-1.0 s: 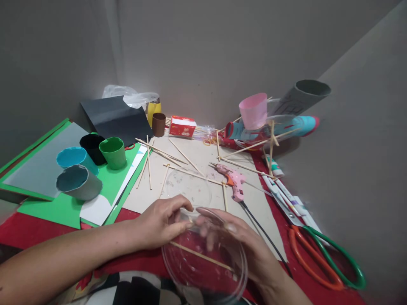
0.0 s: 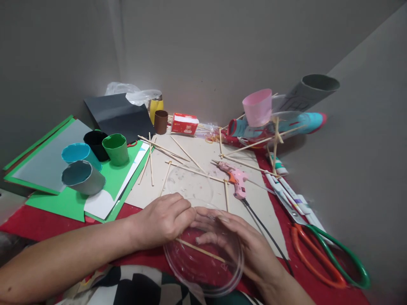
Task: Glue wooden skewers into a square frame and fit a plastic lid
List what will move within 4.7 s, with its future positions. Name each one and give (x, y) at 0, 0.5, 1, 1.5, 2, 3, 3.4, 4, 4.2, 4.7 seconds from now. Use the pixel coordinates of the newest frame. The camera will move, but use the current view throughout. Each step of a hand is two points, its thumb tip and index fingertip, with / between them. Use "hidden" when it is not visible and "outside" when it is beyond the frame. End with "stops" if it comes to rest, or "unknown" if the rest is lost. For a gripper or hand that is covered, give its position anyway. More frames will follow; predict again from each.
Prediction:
clear round plastic lid: (203, 250) (200, 252) (203, 247) (199, 250) (201, 245) (200, 257) (203, 246) (200, 253) (200, 255) (196, 259)
left hand: (192, 219)/(193, 218) (193, 225)/(190, 224) (184, 201)/(186, 206) (198, 214)/(190, 218) (190, 216)/(196, 203) (193, 219)/(187, 219) (189, 209)/(191, 208) (190, 216)/(189, 217) (191, 222)/(185, 223) (191, 224)/(183, 224)
right hand: (218, 219)/(206, 211) (212, 221)/(200, 210) (220, 214)/(202, 209) (211, 218)/(195, 214) (212, 212)/(198, 212) (209, 217)/(197, 217) (217, 213)/(205, 214) (211, 220)/(197, 222) (210, 223)/(195, 224) (207, 221)/(193, 225)

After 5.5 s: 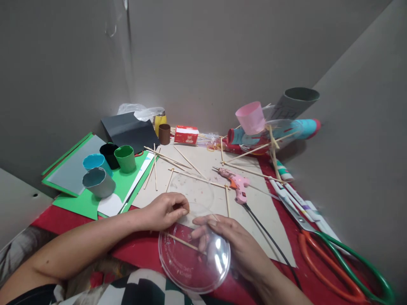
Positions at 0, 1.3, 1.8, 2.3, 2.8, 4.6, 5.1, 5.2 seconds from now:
clear round plastic lid: (194, 252) (194, 253) (190, 243) (246, 202) (212, 194) (237, 202) (199, 215) (192, 210)
clear round plastic lid: (193, 193) (193, 193) (193, 193) (191, 195) (191, 195) (187, 210) (190, 226) (187, 220)
left hand: (187, 212)/(186, 217) (189, 218)/(186, 219) (184, 209)/(183, 215) (175, 188)/(176, 181) (178, 189)/(177, 178) (179, 190)/(180, 173) (186, 198)/(184, 206) (182, 192)/(181, 201)
right hand: (206, 218)/(195, 222) (205, 220)/(194, 224) (203, 223)/(193, 227) (252, 201)/(244, 197) (229, 192)/(224, 190) (250, 192)/(244, 194) (227, 197)/(215, 204) (244, 190)/(231, 194)

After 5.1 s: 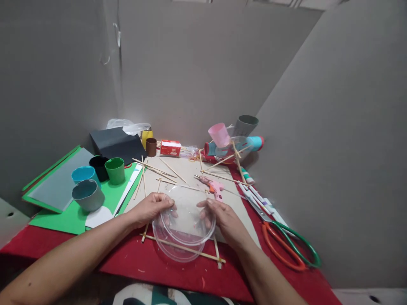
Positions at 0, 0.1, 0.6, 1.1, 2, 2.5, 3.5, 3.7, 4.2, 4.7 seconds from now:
clear round plastic lid: (188, 217) (181, 213) (177, 211) (177, 211) (177, 214) (177, 215) (185, 222) (184, 219) stops
clear round plastic lid: (180, 230) (177, 225) (173, 219) (173, 219) (173, 223) (173, 227) (168, 234) (168, 230) stops
pink hot glue gun: (215, 186) (215, 186) (214, 187) (211, 179) (241, 184) (241, 186) (237, 187) stops
bunch of wooden skewers: (148, 169) (148, 169) (148, 169) (148, 169) (148, 169) (148, 169) (145, 170) (145, 170) (150, 159) (178, 142)
left hand: (176, 202)/(175, 211) (172, 197)/(172, 206) (169, 194)/(168, 202) (170, 195)/(168, 203) (172, 198)/(170, 206) (171, 200)/(169, 208) (170, 213)/(172, 215) stops
right hand: (208, 198)/(200, 206) (221, 192)/(212, 197) (215, 194)/(218, 185) (214, 188)/(216, 176) (241, 188)/(246, 182) (243, 189)/(248, 186) (144, 173)/(151, 166) (143, 171)/(150, 170) (149, 161)/(149, 160) (173, 139)/(173, 139)

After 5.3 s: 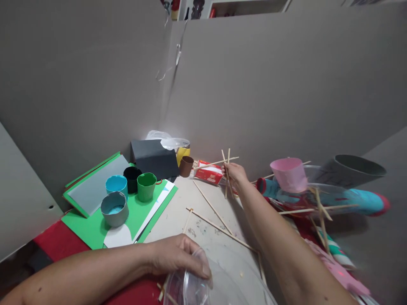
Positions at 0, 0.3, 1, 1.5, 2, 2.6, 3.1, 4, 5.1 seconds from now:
clear round plastic lid: (226, 290) (227, 289) outside outside outside outside outside outside (231, 267)
clear round plastic lid: (200, 291) (201, 289) outside outside outside outside outside outside (217, 261)
square wooden skewer frame: (215, 260) (215, 260) (215, 260) (215, 260) (215, 260) (221, 273) (212, 252) (219, 234) (221, 232)
single wooden skewer: (212, 208) (212, 208) (212, 208) (211, 207) (247, 191) stops
left hand: (211, 276)/(208, 276) (210, 276)/(208, 276) (211, 278)/(207, 280) (210, 286)/(206, 285) (210, 288)/(208, 287) (215, 304)/(211, 301) (215, 299)/(211, 299) (216, 298)/(211, 297) (204, 234)/(206, 235)
right hand: (221, 161)/(220, 161) (221, 164)/(221, 164) (224, 173)/(225, 171) (216, 209)/(217, 205) (244, 199)/(247, 197) (228, 227)/(223, 229) (213, 212)/(210, 214) (218, 205)/(220, 204) (256, 248)/(252, 248)

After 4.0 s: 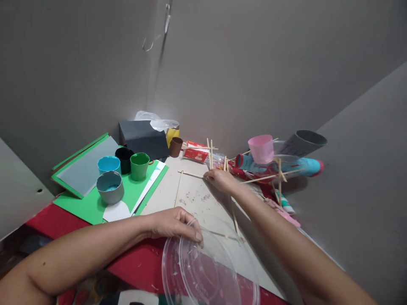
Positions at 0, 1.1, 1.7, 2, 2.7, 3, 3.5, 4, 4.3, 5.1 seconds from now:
clear round plastic lid: (218, 267) (214, 213) (236, 210) (235, 211) (240, 223) (237, 250) (207, 248) stops
clear round plastic lid: (200, 274) (205, 218) (200, 210) (202, 216) (196, 216) (181, 191) (219, 213) (219, 208) (219, 204) (212, 205)
left hand: (206, 240)/(201, 242) (195, 199)/(196, 200) (195, 197)/(185, 179) (197, 201)/(193, 198) (193, 195)/(188, 195) (178, 177)/(173, 174) (199, 229)/(216, 227) (194, 218)/(214, 207) (188, 192)/(192, 191) (208, 218)/(209, 223)
right hand: (204, 179)/(205, 178) (234, 204)/(231, 206) (248, 205)/(246, 205) (245, 209)/(242, 206) (245, 210)/(242, 210) (236, 214)/(227, 205) (237, 210)/(225, 206) (239, 218)/(228, 221) (239, 217)/(227, 218) (227, 218)/(214, 217)

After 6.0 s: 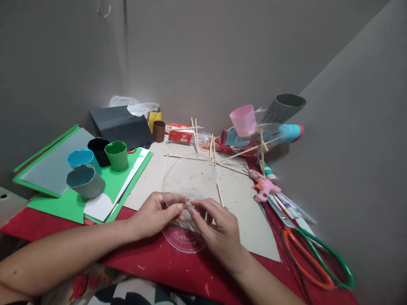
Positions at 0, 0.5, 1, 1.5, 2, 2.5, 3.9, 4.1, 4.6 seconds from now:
clear round plastic lid: (187, 225) (187, 225) (187, 225) (187, 225) (187, 225) (187, 225) (187, 224) (186, 220) (200, 198)
clear round plastic lid: (189, 182) (197, 187) (191, 186) (199, 187) (200, 187) (196, 186) (187, 184) (183, 181) (160, 162)
left hand: (187, 207)/(192, 204) (186, 217)/(197, 213) (184, 212)/(189, 224) (184, 213)/(189, 220) (184, 215)/(190, 218) (185, 211)/(185, 227) (163, 180)/(174, 167) (163, 178)/(170, 166) (159, 170)/(145, 153)
right hand: (192, 210)/(189, 208) (192, 205)/(188, 208) (190, 209)/(187, 212) (188, 205)/(190, 211) (188, 211)/(186, 216) (187, 211)/(191, 222) (207, 201)/(202, 201) (208, 200)/(200, 199) (224, 189)/(217, 185)

